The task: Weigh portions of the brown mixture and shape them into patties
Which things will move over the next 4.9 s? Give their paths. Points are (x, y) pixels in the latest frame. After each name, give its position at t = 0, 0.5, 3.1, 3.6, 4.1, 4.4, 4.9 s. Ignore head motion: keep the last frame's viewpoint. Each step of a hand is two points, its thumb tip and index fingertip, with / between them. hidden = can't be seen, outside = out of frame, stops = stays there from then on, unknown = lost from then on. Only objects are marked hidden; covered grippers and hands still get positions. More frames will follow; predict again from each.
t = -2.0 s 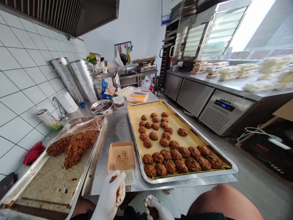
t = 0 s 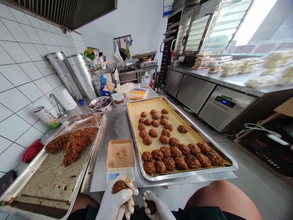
shaped brown patty: (120, 188) (121, 193) hidden hidden (158, 141) stops
left hand: (133, 188)/(130, 187) (124, 175)/(129, 182) (74, 138)/(70, 135) (71, 138)/(71, 135) (74, 136)/(74, 134) (77, 136)/(78, 135) (80, 142)/(81, 140)
right hand: (145, 193)/(146, 196) (145, 193)/(147, 195) (82, 153)/(91, 139) (91, 146)/(96, 138) (90, 147)/(94, 137) (90, 145)/(93, 137) (91, 141)/(93, 139)

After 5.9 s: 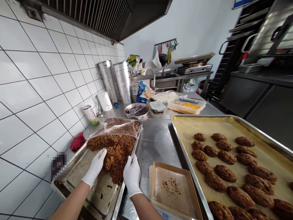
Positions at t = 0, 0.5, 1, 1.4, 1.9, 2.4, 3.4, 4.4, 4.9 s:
large lump of brown mixture: (116, 162) (118, 164) (106, 189) (95, 211) (91, 208) (90, 191) (107, 197) (115, 213) (121, 207)
left hand: (107, 150)/(106, 147) (117, 147)/(119, 145) (113, 169)/(117, 161) (98, 209)/(102, 177) (93, 189)/(93, 168) (102, 175)/(90, 161) (117, 183)/(118, 165) (111, 191)/(112, 191) (114, 202)/(116, 185)
right hand: (131, 156)/(131, 152) (131, 156)/(131, 151) (131, 155)/(131, 151) (129, 154)/(130, 152) (124, 162)/(128, 153) (112, 164)/(109, 157) (123, 172)/(110, 169) (123, 180)/(126, 162) (127, 181)/(127, 165)

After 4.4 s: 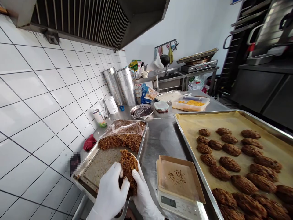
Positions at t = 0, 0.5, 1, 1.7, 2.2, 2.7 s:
large lump of brown mixture: (129, 171) (132, 172) (135, 173) (131, 176) stops
left hand: (124, 177)/(124, 176) (127, 185)/(127, 173) (120, 197)/(124, 187) (119, 183)/(116, 201) (127, 188)/(130, 175) (121, 182)/(115, 166)
right hand: (133, 168)/(134, 155) (136, 169)/(136, 158) (145, 164)/(138, 159) (140, 166)/(132, 163) (140, 166)/(131, 162) (140, 168)/(135, 160)

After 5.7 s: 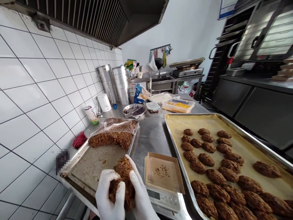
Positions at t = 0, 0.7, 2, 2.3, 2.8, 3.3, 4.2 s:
large lump of brown mixture: (124, 182) (128, 185) (127, 183) (132, 185) (133, 179) (131, 197) (130, 202)
left hand: (119, 181)/(118, 179) (118, 183)/(113, 167) (128, 185)/(113, 164) (133, 175)/(126, 170) (119, 174)/(122, 166) (133, 194)/(134, 174) (131, 197)/(130, 176)
right hand: (131, 167)/(129, 157) (142, 174)/(134, 165) (141, 164)/(133, 154) (138, 165)/(135, 162) (138, 181)/(142, 156) (137, 172)/(136, 171) (140, 169)/(130, 169)

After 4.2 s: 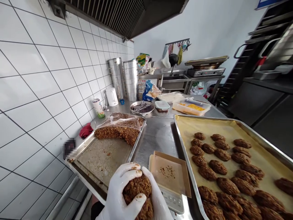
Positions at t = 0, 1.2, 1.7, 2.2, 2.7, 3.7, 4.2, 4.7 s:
large lump of brown mixture: (138, 196) (162, 206) (175, 218) outside outside outside outside outside
small portion of brown mixture: hidden hidden hidden (153, 204) (159, 199) (171, 172) (175, 180) (175, 180)
left hand: (138, 192)/(138, 172) (153, 200)/(158, 204) (161, 196)/(160, 183) (173, 199)/(173, 213) (186, 210)/(180, 204) (184, 178)/(185, 178) outside/(197, 219) unknown
right hand: (150, 167)/(139, 164) (170, 183)/(148, 178) (195, 219)/(182, 194) outside/(189, 206) outside/(201, 201) outside unknown

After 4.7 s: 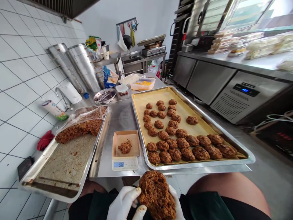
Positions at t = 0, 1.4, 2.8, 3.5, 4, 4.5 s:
large lump of brown mixture: (157, 195) (158, 195) (160, 195) (161, 195) (160, 195) (163, 196)
small portion of brown mixture: (125, 147) (125, 147) (125, 147) (125, 147) (126, 146) (119, 140)
right hand: (164, 181)/(153, 181) (168, 186)/(157, 181) (169, 182)/(156, 178) (169, 182)/(156, 179) (168, 183)/(155, 179) (172, 184)/(161, 180)

